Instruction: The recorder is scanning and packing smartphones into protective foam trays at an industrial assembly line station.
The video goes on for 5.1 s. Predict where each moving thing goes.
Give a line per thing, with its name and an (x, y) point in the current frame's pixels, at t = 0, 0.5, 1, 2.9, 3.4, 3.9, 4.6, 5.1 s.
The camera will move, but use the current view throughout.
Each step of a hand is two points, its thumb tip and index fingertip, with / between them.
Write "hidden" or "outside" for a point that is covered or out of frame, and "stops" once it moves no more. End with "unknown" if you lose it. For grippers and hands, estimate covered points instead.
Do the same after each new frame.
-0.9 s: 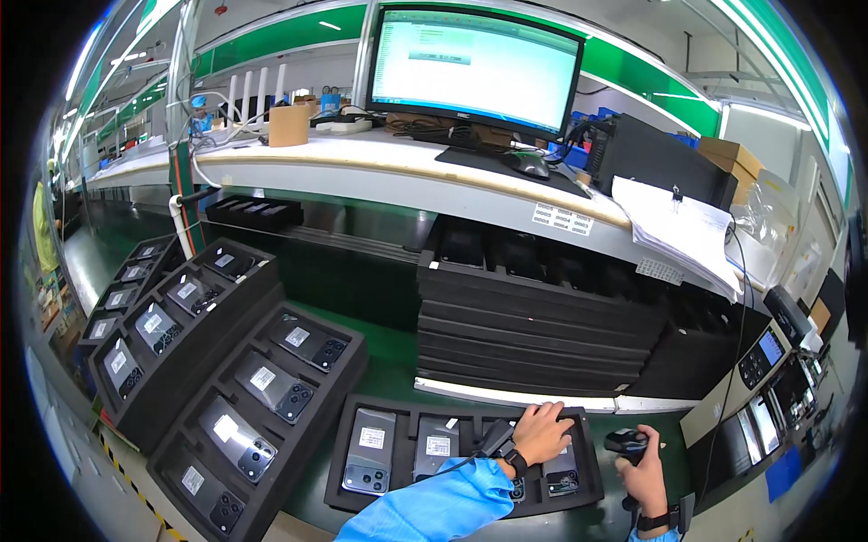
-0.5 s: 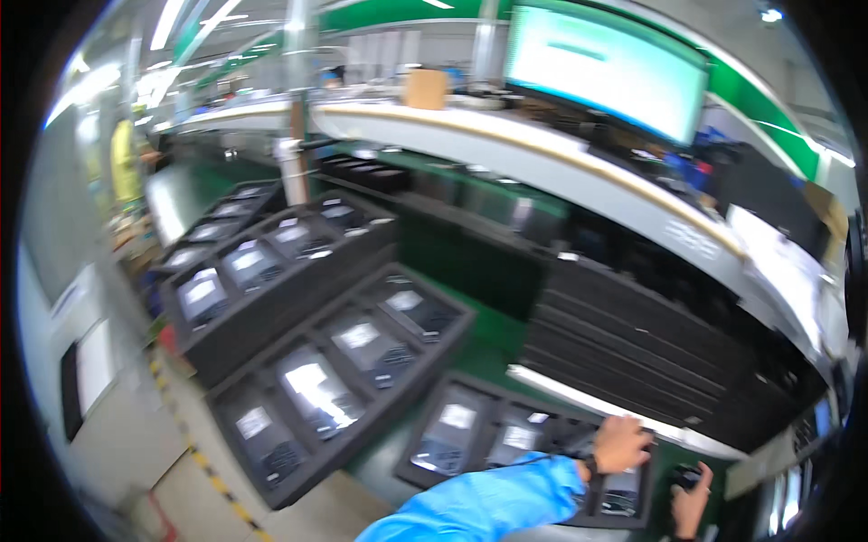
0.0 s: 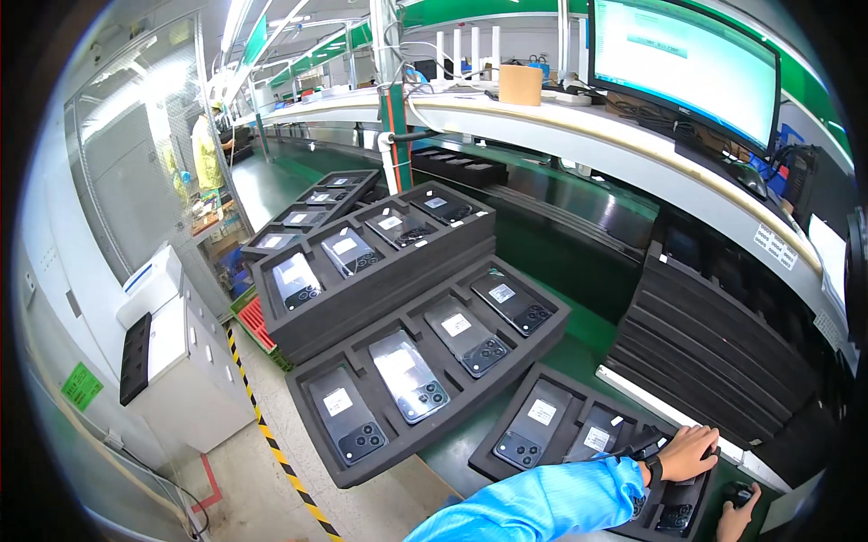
black handheld barcode scanner: (738, 497) (737, 497) (736, 498) (737, 499) (737, 499) (737, 499) (665, 495) (728, 512)
left hand: (710, 459)/(707, 446) (706, 463)/(703, 451) (705, 463)/(702, 451) (711, 458)/(708, 447) (702, 455)/(700, 444) (690, 476)/(698, 458) (654, 448)/(663, 437) (657, 459)/(663, 444)

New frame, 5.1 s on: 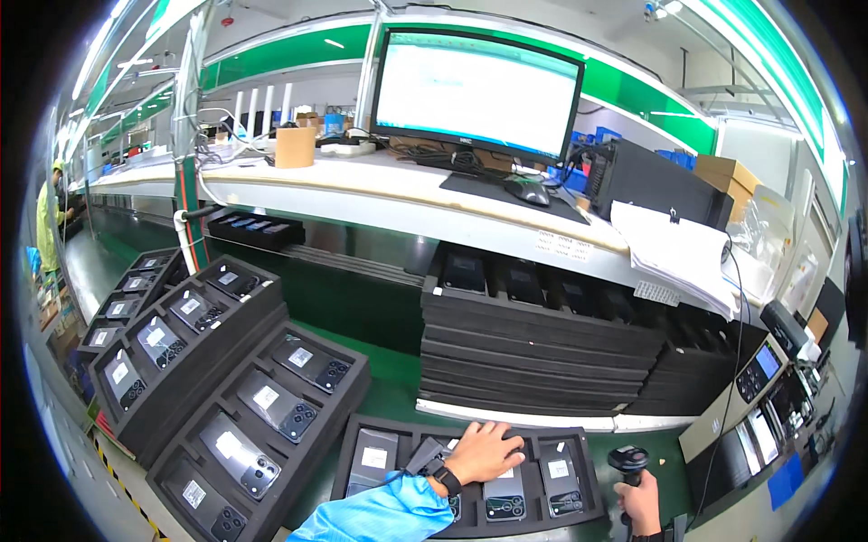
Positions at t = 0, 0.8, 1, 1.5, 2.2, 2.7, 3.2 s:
left hand: (520, 457)/(520, 443) (523, 444)/(514, 435) (522, 444)/(514, 434) (522, 445)/(514, 435) (523, 445)/(514, 435) (522, 448)/(514, 437) (498, 441)/(494, 431)
right hand: (617, 488)/(622, 480) (626, 475)/(629, 475) (626, 474)/(630, 472) (627, 473)/(630, 472) (627, 475)/(630, 474) (626, 476)/(629, 474) (633, 463)/(660, 446)

